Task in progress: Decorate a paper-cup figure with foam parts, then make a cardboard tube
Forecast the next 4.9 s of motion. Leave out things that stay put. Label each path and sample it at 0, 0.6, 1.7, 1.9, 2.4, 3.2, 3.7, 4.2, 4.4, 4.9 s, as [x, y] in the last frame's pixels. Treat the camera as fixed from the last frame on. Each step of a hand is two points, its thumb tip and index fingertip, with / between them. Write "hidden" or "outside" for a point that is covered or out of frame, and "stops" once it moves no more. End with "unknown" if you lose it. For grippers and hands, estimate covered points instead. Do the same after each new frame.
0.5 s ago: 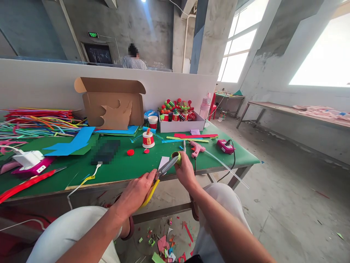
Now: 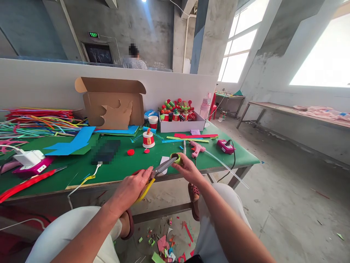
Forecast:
scissors with red and yellow handles: [153, 174] [147, 168] [137, 168] stops
light green cardboard tube: [176, 159] [179, 157] [166, 159] [164, 161] [161, 163] [164, 156] [161, 158] [160, 157] [157, 153] [165, 173]
left hand: [143, 179]/[152, 169] [141, 177]/[148, 166] [157, 164]/[161, 158] [154, 162]/[160, 161] [152, 162]/[159, 162] [155, 161]/[155, 162] [163, 161]/[163, 161] [164, 159]/[163, 154] [159, 158]/[158, 154] [163, 175]/[168, 167]
right hand: [172, 163]/[170, 157] [175, 161]/[174, 156] [169, 161]/[170, 155] [166, 162]/[167, 157] [167, 161]/[167, 164] [170, 159]/[169, 160] [163, 162]/[166, 164] [164, 159]/[168, 164] [173, 152]/[171, 153] [169, 168]/[158, 169]

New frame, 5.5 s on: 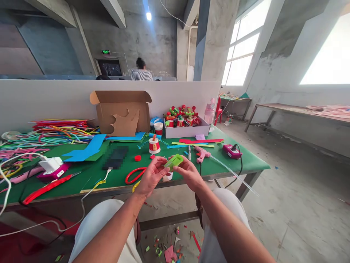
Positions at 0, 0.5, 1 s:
light green cardboard tube: [174, 162] [166, 155] [176, 162]
left hand: [171, 167]/[167, 162] [166, 160]/[163, 159] [174, 166]/[167, 155]
right hand: [173, 166]/[172, 157] [174, 161]/[175, 160] [175, 164]/[179, 158]

